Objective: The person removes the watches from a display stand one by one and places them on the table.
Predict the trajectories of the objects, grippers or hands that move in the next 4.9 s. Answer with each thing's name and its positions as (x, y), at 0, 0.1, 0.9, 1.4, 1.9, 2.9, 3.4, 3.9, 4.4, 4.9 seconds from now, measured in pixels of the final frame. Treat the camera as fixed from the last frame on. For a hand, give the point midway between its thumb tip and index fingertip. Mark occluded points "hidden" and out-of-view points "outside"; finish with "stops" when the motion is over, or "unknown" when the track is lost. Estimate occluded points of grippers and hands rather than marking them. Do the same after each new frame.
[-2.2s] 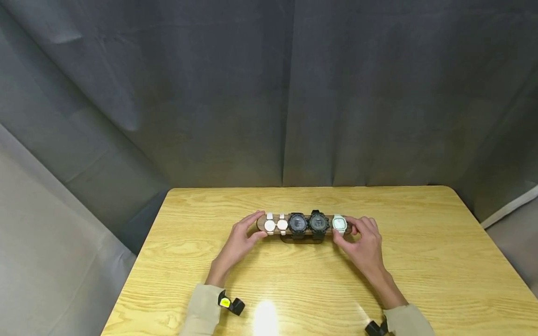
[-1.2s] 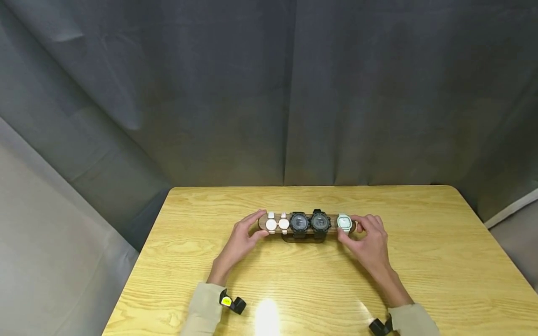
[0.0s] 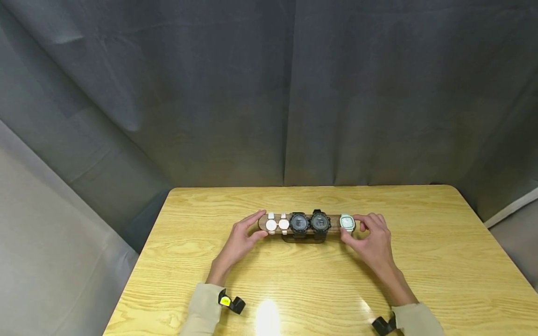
mint green digital watch: (347, 223) (347, 223) (352, 222) (356, 220) (361, 220) (368, 221) (367, 222) (367, 225) stops
right hand: (354, 224) (354, 224) (359, 223) (363, 221) (367, 220) (374, 221) (372, 222) (373, 224) stops

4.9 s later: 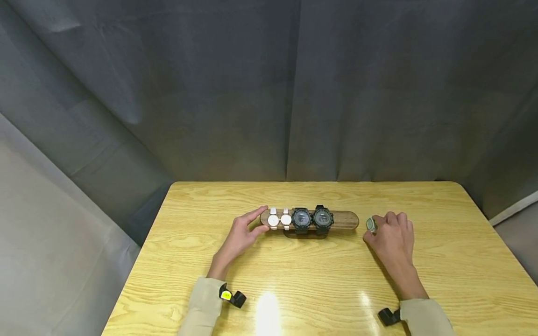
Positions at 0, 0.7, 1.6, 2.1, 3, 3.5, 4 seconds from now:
right hand: (377, 223) (378, 226) (376, 218) (372, 214) (369, 212) (363, 214) (350, 218)

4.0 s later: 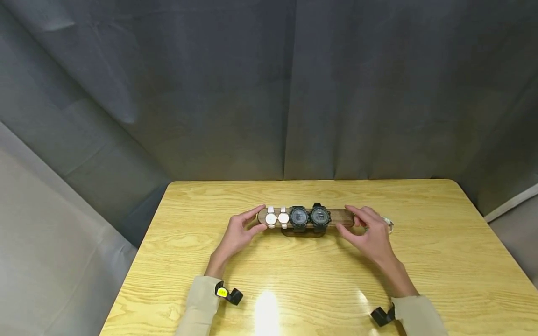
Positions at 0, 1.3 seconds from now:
right hand: (348, 216) (330, 219)

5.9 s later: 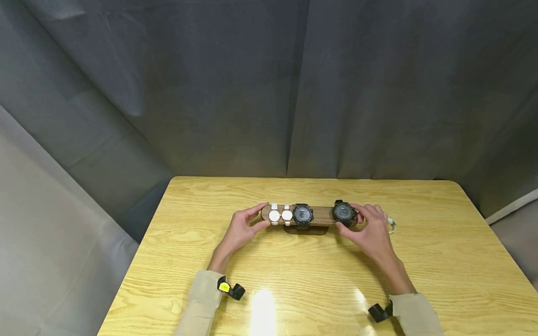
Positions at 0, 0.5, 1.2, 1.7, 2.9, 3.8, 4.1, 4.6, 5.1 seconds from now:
black digital sports watch: (344, 213) (348, 212) (352, 212) (356, 211) (371, 208) (382, 208) (385, 209) (391, 212) (395, 211)
right hand: (349, 215) (354, 214) (359, 213) (363, 213) (377, 209) (386, 209) (389, 210) (395, 213) (399, 213)

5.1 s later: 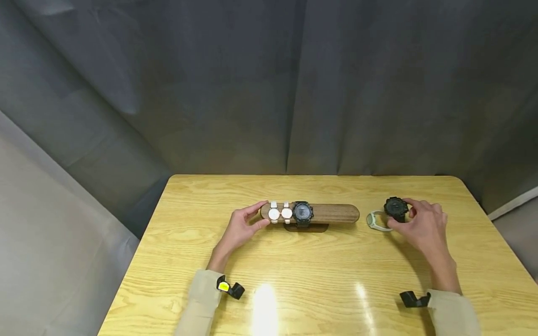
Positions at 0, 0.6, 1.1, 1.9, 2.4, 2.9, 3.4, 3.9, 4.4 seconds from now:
black digital sports watch: (396, 208) (401, 211) (404, 213) (408, 215) stops
right hand: (400, 210) (406, 212) (407, 216) (412, 217) (414, 219) (414, 219) (411, 217) (399, 207) (388, 205)

